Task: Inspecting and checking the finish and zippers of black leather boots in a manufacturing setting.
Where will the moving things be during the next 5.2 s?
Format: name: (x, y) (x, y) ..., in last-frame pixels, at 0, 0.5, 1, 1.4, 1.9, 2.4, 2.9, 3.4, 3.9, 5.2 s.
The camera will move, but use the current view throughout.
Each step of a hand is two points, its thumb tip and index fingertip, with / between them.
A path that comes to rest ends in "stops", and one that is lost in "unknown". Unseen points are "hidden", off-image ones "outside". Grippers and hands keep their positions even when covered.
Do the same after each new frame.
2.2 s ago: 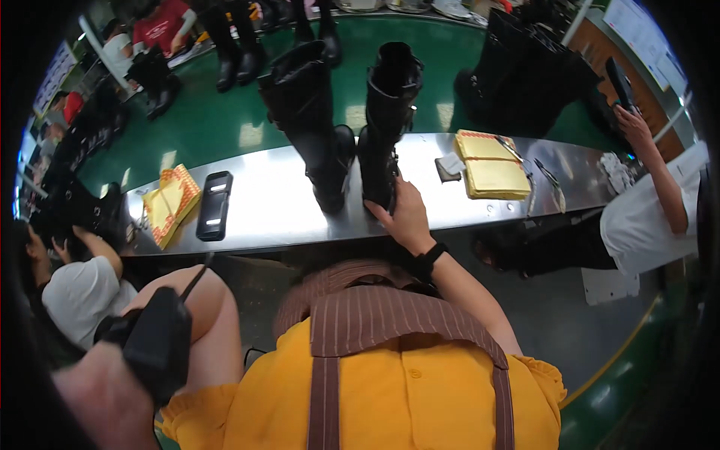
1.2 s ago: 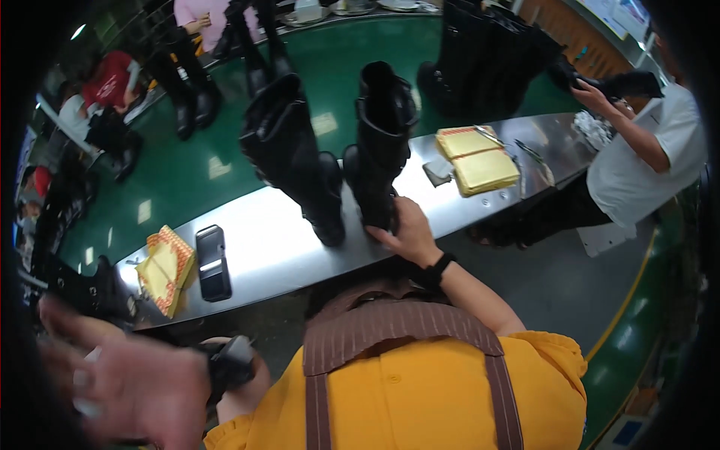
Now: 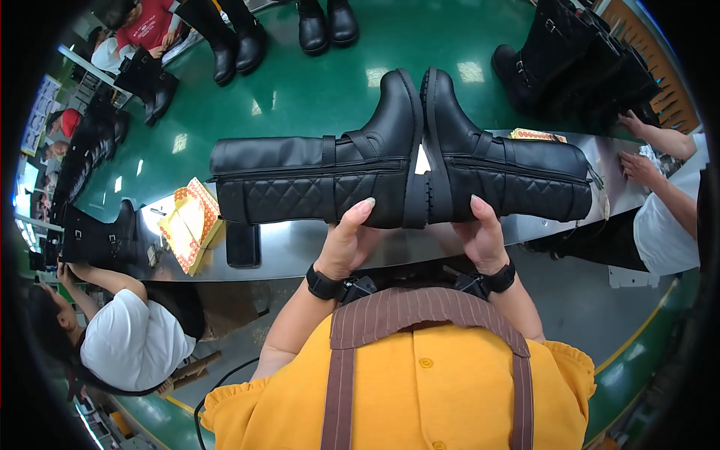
tall black leather boot: (332, 174) (307, 182) (361, 236) (428, 132) (365, 61) (370, 60) (373, 65) (380, 66) stops
tall black leather boot: (497, 171) (523, 188) (442, 238) (516, 145) (436, 59) (437, 50) (454, 61) (451, 67) (449, 64) (432, 67)
left hand: (369, 205)/(387, 179) (378, 209)/(381, 183) (361, 161)/(370, 142) (353, 124)/(394, 120) (340, 127)/(367, 117) (339, 125)/(362, 117) (347, 136)/(347, 124) (348, 127)/(349, 121) (348, 127)/(352, 123) (351, 126)/(382, 119)
right hand: (475, 199)/(450, 182) (440, 209)/(437, 185) (462, 144)/(438, 133) (467, 133)/(439, 127) (474, 132)/(450, 123) (477, 125)/(454, 120) (477, 144)/(465, 136) (476, 139)/(458, 132) (477, 136)/(457, 130) (462, 132)/(437, 129)

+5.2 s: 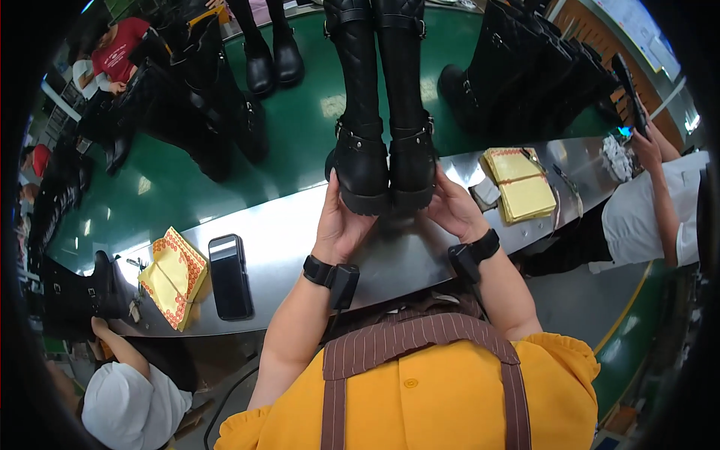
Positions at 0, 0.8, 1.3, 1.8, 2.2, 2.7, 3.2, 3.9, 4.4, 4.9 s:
tall black leather boot: (358, 107) (324, 129) (320, 130) (333, 129) (342, 121) (396, 116) (442, 167) (435, 167) (403, 125) (394, 116)
tall black leather boot: (406, 103) (376, 119) (370, 121) (376, 119) (386, 112) (446, 134) (477, 205) (453, 230) (405, 205) (403, 191)
left hand: (333, 171)/(362, 162) (325, 184)/(373, 172) (324, 186)/(368, 172) (332, 185)/(374, 170) (335, 183)/(382, 171) (361, 183)/(404, 184) (378, 191)/(406, 200) (382, 202)/(408, 204) (356, 229)/(348, 164) (392, 231)/(382, 174)
right hand: (440, 166)/(415, 164) (404, 203)/(405, 164) (409, 188)/(402, 164) (402, 199)/(407, 163) (418, 208)/(416, 166) (441, 228)/(438, 189) (524, 181)/(558, 114) (520, 207)/(552, 185) (443, 189)/(474, 175) (479, 184)/(464, 150)

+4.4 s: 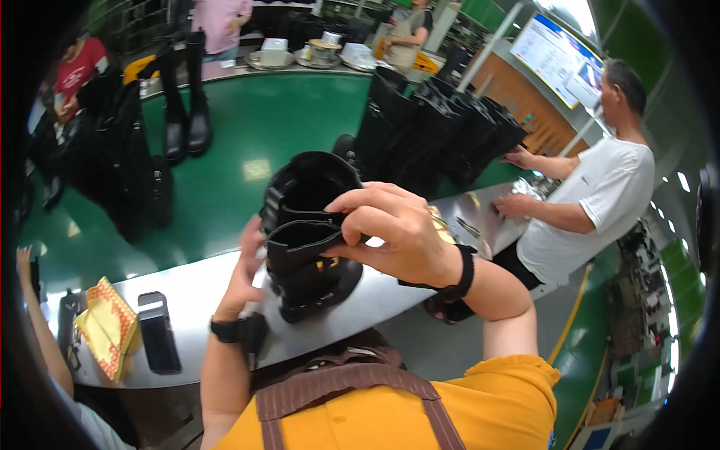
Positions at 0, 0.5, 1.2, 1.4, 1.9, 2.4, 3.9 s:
tall black leather boot: (313, 193) (300, 187) (288, 122) (273, 97) (263, 91) stops
tall black leather boot: (309, 264) (309, 254) (253, 114) (251, 89) (232, 92) stops
left hand: (272, 287)/(266, 229) (305, 289)/(294, 238) (226, 257)/(228, 250) (229, 267)/(232, 263) (235, 273)/(237, 268) (224, 255)/(227, 254) (245, 252)/(248, 247)
right hand: (340, 250)/(364, 237) (374, 243)/(360, 216) (284, 77)/(309, 66) (262, 68)/(277, 61) (256, 111)/(261, 98) (359, 301)/(376, 307) (370, 293)/(379, 292)

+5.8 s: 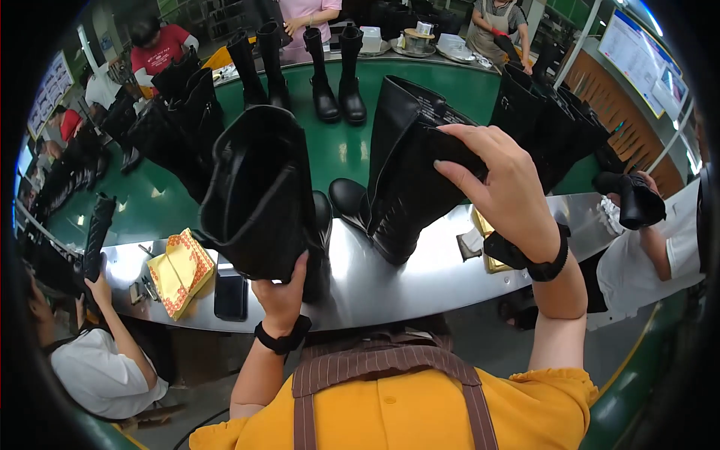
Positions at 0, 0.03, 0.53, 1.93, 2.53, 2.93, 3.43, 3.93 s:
tall black quilted boot: (270, 208) (264, 211) (255, 211) stops
tall black quilted boot: (414, 169) (411, 173) (429, 174) (436, 186) stops
left hand: (302, 262)/(268, 245) (297, 264)/(253, 253) (421, 193)/(402, 153) (426, 147)/(417, 138) (443, 166)/(402, 123) (453, 178)/(405, 134) (422, 158)/(417, 152) (421, 165)/(422, 154)
right hand: (450, 169)/(455, 138) (447, 166)/(455, 139) (476, 149)/(480, 147) (481, 154)/(488, 161) (486, 151)/(484, 167) (440, 132)/(448, 133) (439, 134)/(442, 144) (450, 140)/(448, 149)

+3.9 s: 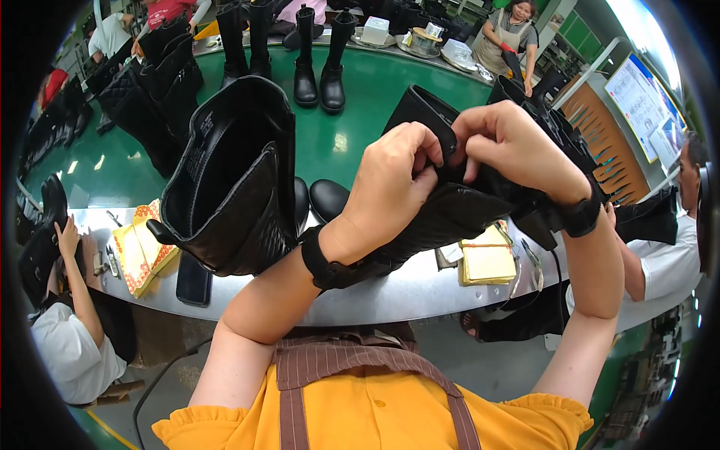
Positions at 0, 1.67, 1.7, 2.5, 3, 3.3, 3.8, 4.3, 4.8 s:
tall black quilted boot: (439, 197) (444, 198) (443, 198) (442, 194) (439, 194) (424, 190) (423, 192) (458, 204) (456, 210)
left hand: (426, 168)/(431, 157) (428, 173)/(431, 163) (428, 174)/(431, 164) (425, 178)/(423, 165) (418, 165)/(405, 156) (362, 182)/(339, 168) (364, 175)/(358, 160) (393, 164)/(396, 165) (383, 270)/(375, 264)
right hand: (464, 148)/(459, 157) (458, 155)/(462, 160) (459, 156)/(462, 160) (475, 150)/(466, 148) (528, 166)/(527, 159) (428, 276)/(433, 229) (494, 234)/(496, 212) (538, 238)/(544, 235) (447, 280)/(464, 242)

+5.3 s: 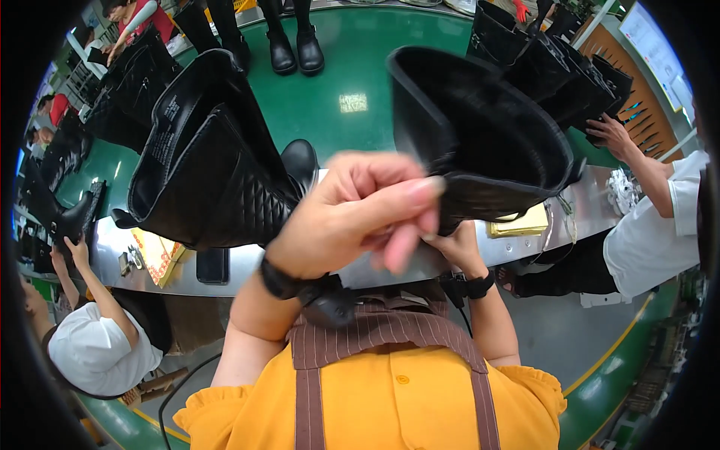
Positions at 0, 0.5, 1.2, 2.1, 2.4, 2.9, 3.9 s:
tall black quilted boot: (225, 169) (225, 169) (218, 169) (223, 163) (222, 161) (218, 210) (163, 254)
tall black quilted boot: (472, 146) (450, 147) (459, 145) (459, 145) (459, 145) (427, 180) (296, 198)
left hand: (432, 186)/(425, 224) (368, 272)/(371, 263) (294, 241)/(276, 224) (302, 241)/(282, 220) (295, 245)/(282, 212) (292, 225)/(301, 202) (326, 189)/(325, 159)
right hand: (419, 231)/(424, 206) (410, 230)/(419, 210) (333, 229)/(334, 220) (348, 250)/(353, 258) (457, 242)/(469, 206) (411, 215)/(383, 207) (406, 155)/(394, 141)

